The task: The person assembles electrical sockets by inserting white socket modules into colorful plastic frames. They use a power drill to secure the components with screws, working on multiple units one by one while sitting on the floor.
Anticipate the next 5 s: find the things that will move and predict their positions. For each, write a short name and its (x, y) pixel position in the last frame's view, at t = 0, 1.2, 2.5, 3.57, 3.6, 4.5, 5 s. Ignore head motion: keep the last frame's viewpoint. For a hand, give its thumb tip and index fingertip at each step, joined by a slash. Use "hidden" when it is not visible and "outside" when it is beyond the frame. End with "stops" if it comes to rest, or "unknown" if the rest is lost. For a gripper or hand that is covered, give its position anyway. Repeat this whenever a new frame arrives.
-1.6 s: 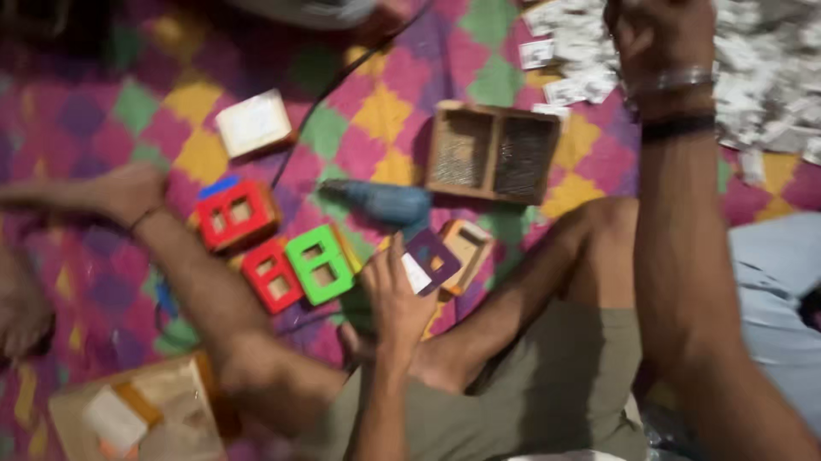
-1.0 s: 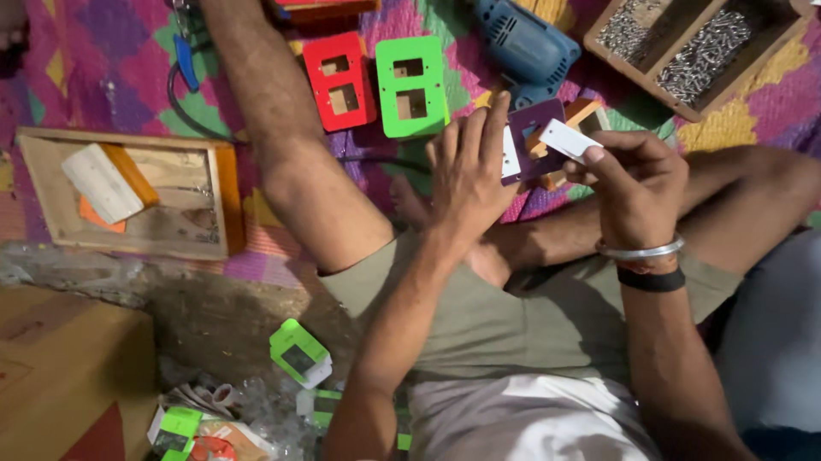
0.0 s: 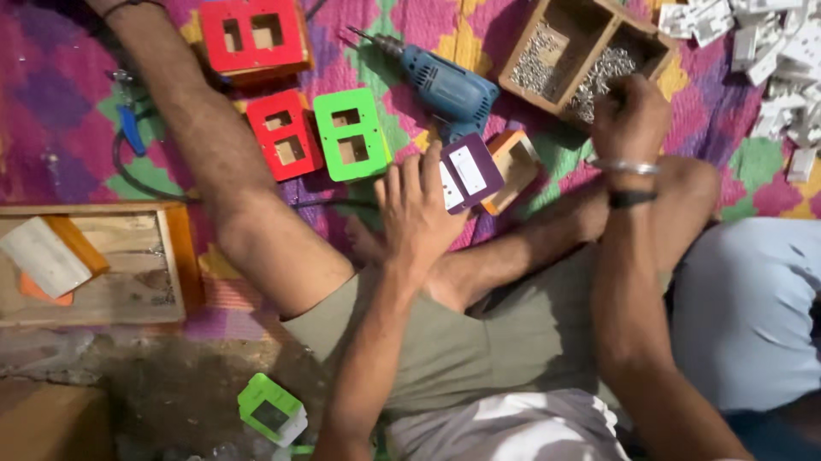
purple faceplate with socket: (463, 175) (461, 172) (450, 165) (471, 176) (470, 177) (469, 181) (464, 185)
left hand: (465, 197)/(438, 142) (446, 199)/(435, 140) (453, 188)/(419, 134) (457, 205)/(448, 147) (455, 207)/(449, 149) (446, 202)/(449, 150) (454, 213)/(446, 155)
right hand: (585, 102)/(600, 97) (484, 187)/(481, 183) (571, 96)/(574, 89) (502, 167)/(502, 167) (500, 168)/(500, 168) (488, 168)/(487, 163) (486, 179)/(490, 174)

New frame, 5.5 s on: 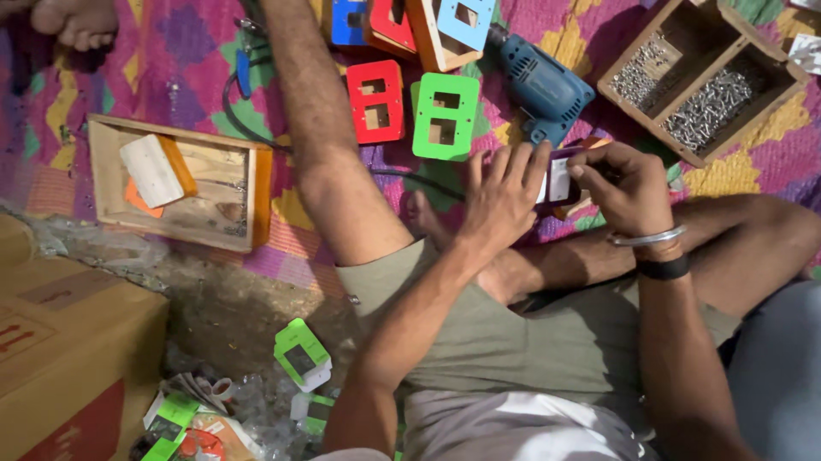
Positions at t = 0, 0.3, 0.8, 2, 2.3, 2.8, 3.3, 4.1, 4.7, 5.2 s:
purple faceplate with socket: (553, 178) (542, 174) (550, 164) (522, 161) (522, 156) (524, 158) (515, 160) (527, 166) (516, 151) (509, 162)
white switch module: (559, 179) (549, 172) (559, 160) (531, 147) (532, 142) (534, 144) (524, 145) (536, 151) (522, 135) (519, 147)
left hand: (528, 205)/(542, 146) (518, 197)/(531, 138) (551, 195)/(532, 132) (488, 149)/(505, 137) (488, 148)/(503, 132) (491, 147)/(511, 133) (478, 149)/(508, 139) (492, 148)/(520, 144) (471, 142)/(505, 136) (483, 143)/(499, 137)
right hand: (576, 171)/(580, 168) (557, 157)/(565, 149) (579, 165)/(582, 146) (618, 87)/(622, 84) (565, 151)/(563, 149) (557, 156)/(558, 156) (548, 157)/(554, 158) (541, 174)/(554, 151) (560, 168)/(561, 155) (606, 81)/(633, 74)

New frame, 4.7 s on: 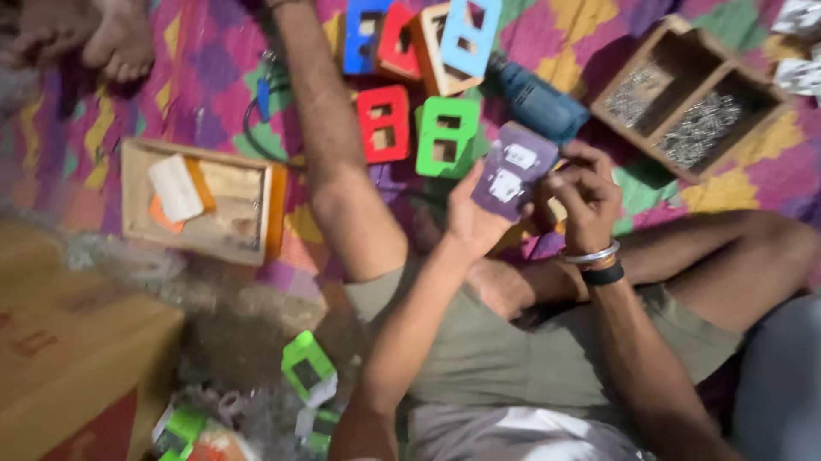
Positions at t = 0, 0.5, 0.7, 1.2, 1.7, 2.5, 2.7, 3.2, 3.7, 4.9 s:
purple faceplate with socket: (514, 172) (510, 183) (522, 170) (538, 189) (536, 191) (543, 199) (545, 202) (556, 196) (578, 190) (457, 127)
white switch module: (520, 156) (518, 169) (530, 156) (552, 179) (547, 183) (551, 188) (556, 188) (566, 189) (577, 189) (459, 121)
small wooden switch box: (555, 205) (555, 205) (555, 205) (555, 205) (555, 205) (555, 205) (555, 205) (555, 205) (586, 205) (473, 142)
left hand: (472, 164)/(504, 158) (483, 165)/(499, 160) (492, 160)/(505, 154) (520, 178)/(535, 166) (523, 183)/(536, 173) (531, 186)/(543, 179) (533, 189)/(546, 182) (547, 209)/(549, 188) (563, 219)/(555, 153) (481, 153)/(432, 95)
right hand: (556, 186)/(557, 174) (597, 111)/(621, 105) (598, 115)/(616, 116) (570, 174)/(573, 167) (553, 182)/(557, 174) (566, 168)/(577, 171) (564, 176)/(581, 171) (580, 175)/(582, 181) (674, 150)/(662, 155) (664, 158)/(665, 156)

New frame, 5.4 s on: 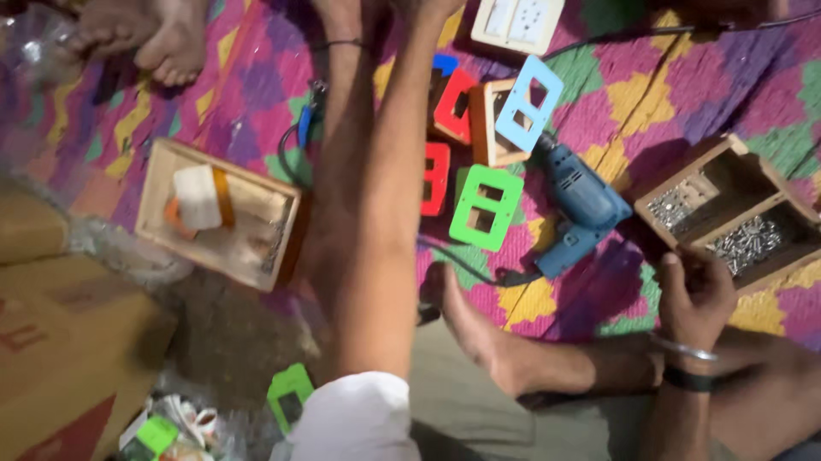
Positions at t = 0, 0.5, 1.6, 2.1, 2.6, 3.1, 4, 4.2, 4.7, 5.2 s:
light blue faceplate with cream back: (529, 102) (529, 102) (527, 128) (594, 273) (627, 315) (644, 280) (619, 281) (597, 263) (596, 268) (577, 254)
small wooden switch box: (499, 123) (499, 123) (510, 135) (583, 268) (610, 305) (579, 301) stops
white socket module: hidden hidden hidden hidden hidden hidden (810, 265) (611, 276) (574, 270) (562, 260)
right hand: (673, 252)/(681, 249) (663, 253)/(673, 248) (678, 263)/(688, 255) (694, 262)/(701, 255) (703, 264)/(710, 253) (670, 290)/(650, 280) (783, 271)/outside (588, 295)/(633, 261) (562, 289)/(598, 278) (737, 251)/(762, 242)

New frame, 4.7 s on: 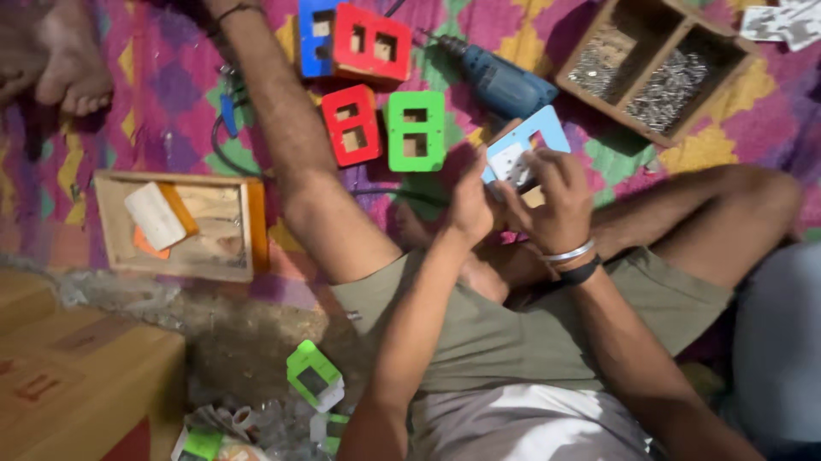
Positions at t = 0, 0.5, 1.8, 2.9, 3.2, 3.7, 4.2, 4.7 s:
light blue faceplate with cream back: (525, 151) (511, 151) (502, 142) (506, 142) (507, 153) (519, 156) (520, 155) (538, 131)
white socket module: (509, 163) (502, 162) (494, 154) (497, 153) (499, 163) (506, 166) (509, 166) (524, 140)
left hand: (479, 149)/(514, 126) (488, 146)/(504, 119) (477, 139)/(495, 114) (479, 138)/(498, 114) (484, 143)/(503, 120) (492, 145)/(515, 129) (495, 149)/(519, 131) (520, 187)/(519, 144)
right hand: (502, 183)/(528, 159) (658, 99)/(676, 81) (512, 171)/(506, 167) (661, 87)/(670, 80) (698, 83)/(699, 70) (516, 156)/(512, 150) (514, 148)/(538, 141) (587, 120)/(578, 112)

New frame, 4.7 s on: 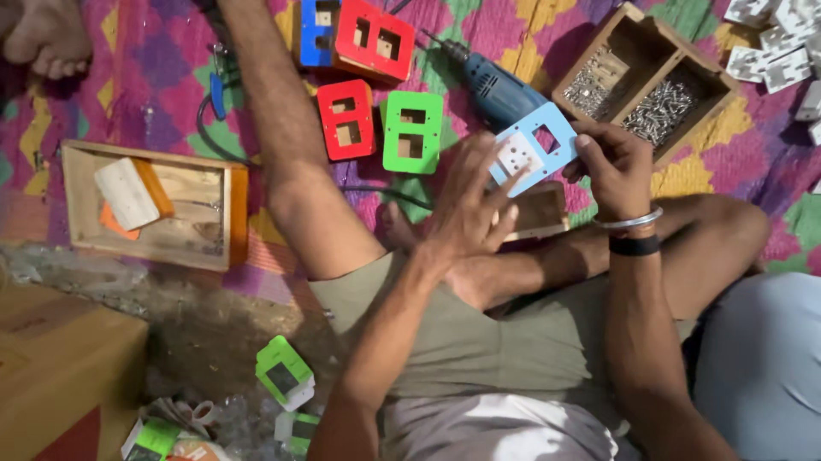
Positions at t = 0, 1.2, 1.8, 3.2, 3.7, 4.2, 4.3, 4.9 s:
light blue faceplate with cream back: (532, 150) (505, 136) (512, 131) (500, 133) (492, 129) (507, 125) (505, 136) (511, 129)
white socket module: (518, 158) (496, 148) (501, 145) (491, 147) (483, 142) (498, 138) (497, 149) (502, 141)
left hand: (512, 203)/(515, 161) (482, 161)/(484, 141) (496, 160)/(491, 142) (485, 167)/(476, 150) (478, 158)/(472, 145) (490, 161)/(487, 146) (493, 161)/(488, 144) (499, 159)/(494, 140)
right hand: (579, 143)/(571, 135) (580, 97)/(589, 90) (526, 155)/(523, 154) (495, 160)/(515, 157) (491, 184)/(506, 162) (580, 111)/(599, 113) (588, 101)/(608, 99) (601, 93)/(605, 90)

